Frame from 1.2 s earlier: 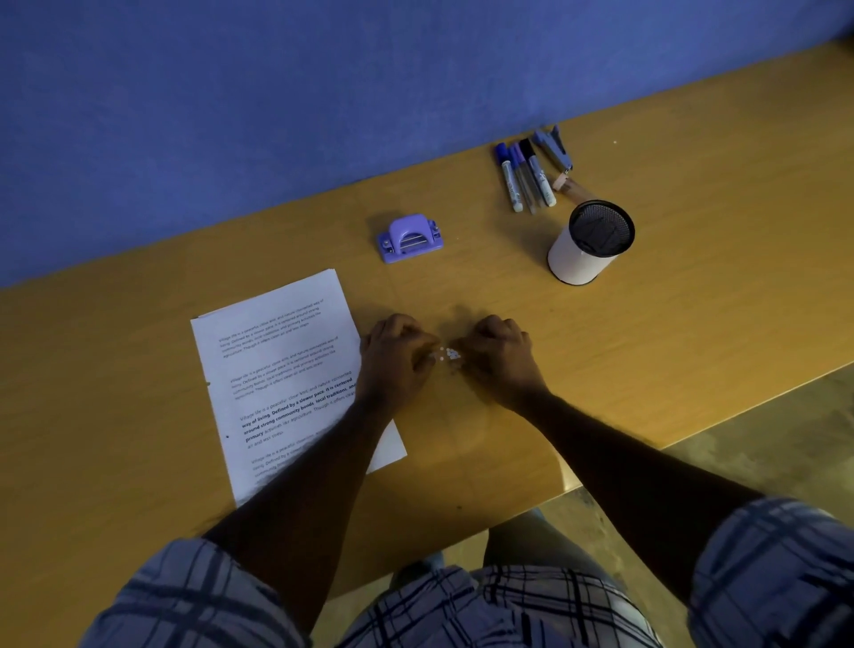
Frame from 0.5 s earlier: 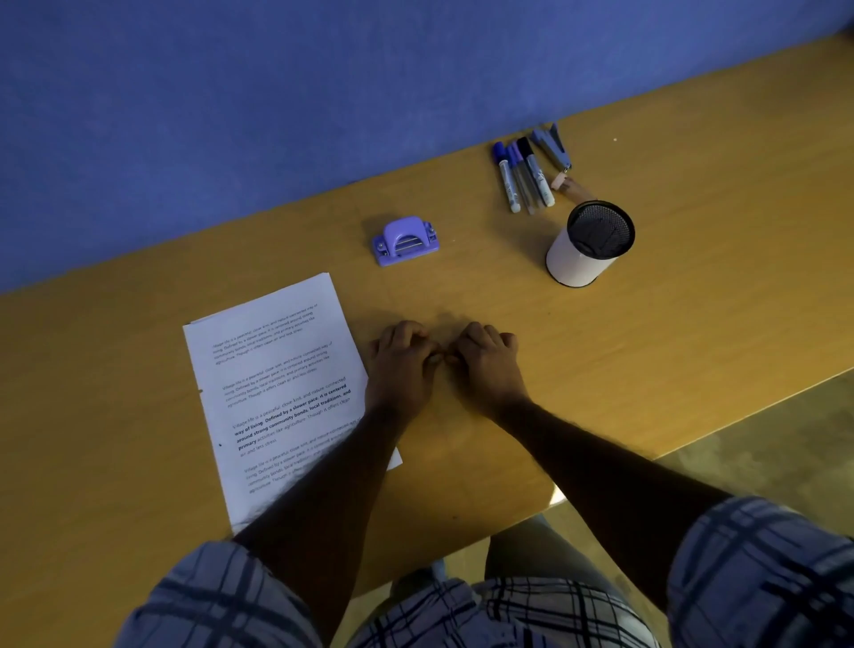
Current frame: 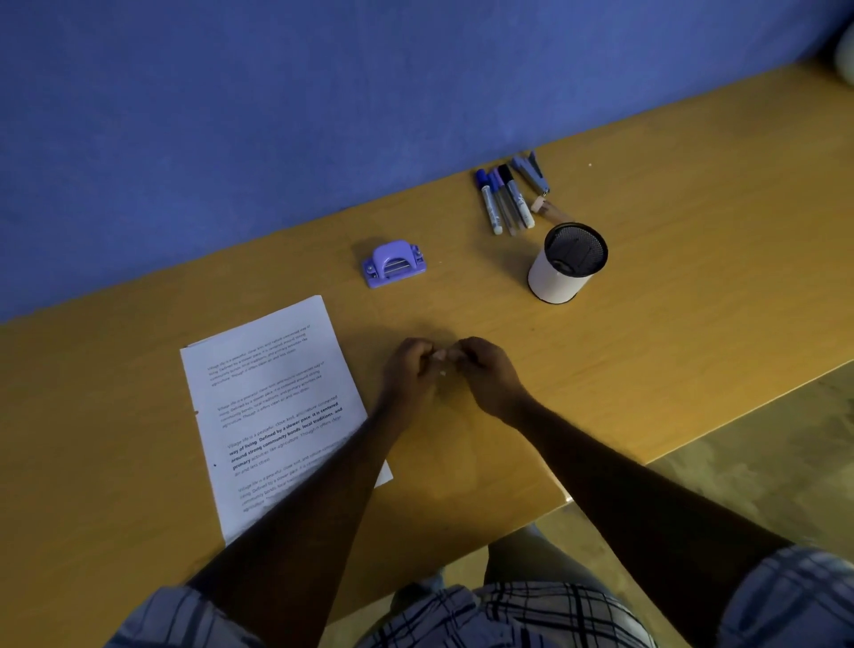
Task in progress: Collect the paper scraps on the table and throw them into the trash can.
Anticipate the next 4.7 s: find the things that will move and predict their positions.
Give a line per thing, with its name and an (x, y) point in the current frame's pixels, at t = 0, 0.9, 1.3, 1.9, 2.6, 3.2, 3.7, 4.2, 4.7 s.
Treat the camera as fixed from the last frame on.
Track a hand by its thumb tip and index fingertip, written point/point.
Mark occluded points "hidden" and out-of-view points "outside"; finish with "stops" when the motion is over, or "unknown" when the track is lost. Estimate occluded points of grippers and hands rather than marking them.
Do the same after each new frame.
small white paper scraps: hidden hidden hidden (437, 373) (437, 373) (434, 373) (444, 361) (455, 347) (556, 243)
left hand: (439, 354)/(437, 351) (579, 235)/(582, 231) (586, 235)/(580, 226) (550, 238)/(571, 231) (420, 348)/(421, 342) (431, 410)/(429, 364) (435, 409)/(428, 365) (438, 349)/(454, 348) (538, 238)/(552, 252)
right hand: (454, 351)/(449, 362) (611, 239)/(600, 241) (600, 230)/(591, 229) (608, 243)/(592, 227) (512, 318)/(509, 306) (448, 410)/(442, 361) (437, 410)/(441, 362) (484, 363)/(464, 349) (580, 260)/(561, 249)

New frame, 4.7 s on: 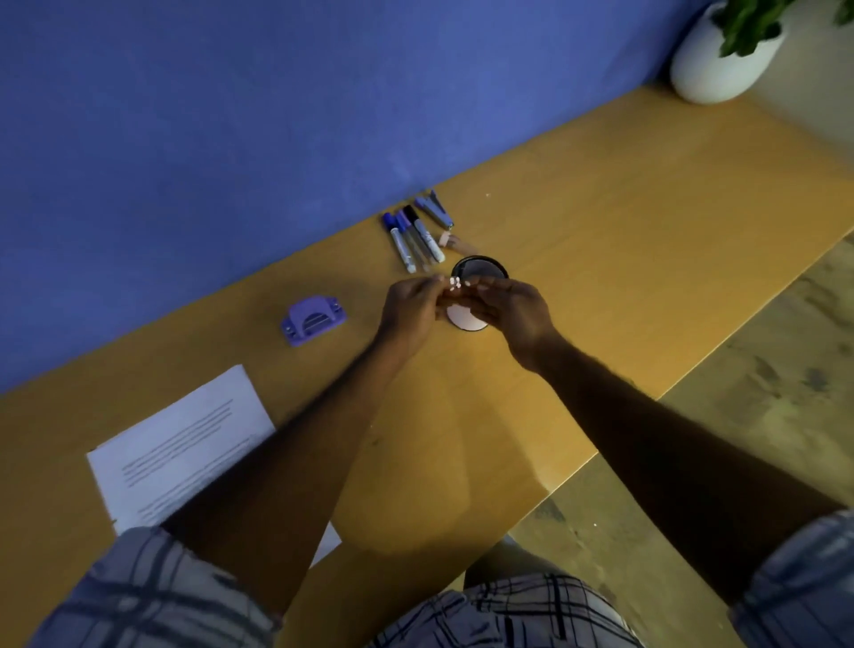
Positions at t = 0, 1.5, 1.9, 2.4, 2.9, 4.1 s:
left hand: (439, 279)/(454, 290) (417, 267)/(440, 259) (352, 357)/(370, 347) (275, 379)/(316, 395) (271, 382)/(313, 396) (340, 338)/(360, 359)
right hand: (481, 294)/(463, 285) (493, 280)/(483, 270) (416, 391)/(411, 393) (369, 434)/(373, 418) (373, 421)/(374, 417) (486, 269)/(486, 268)

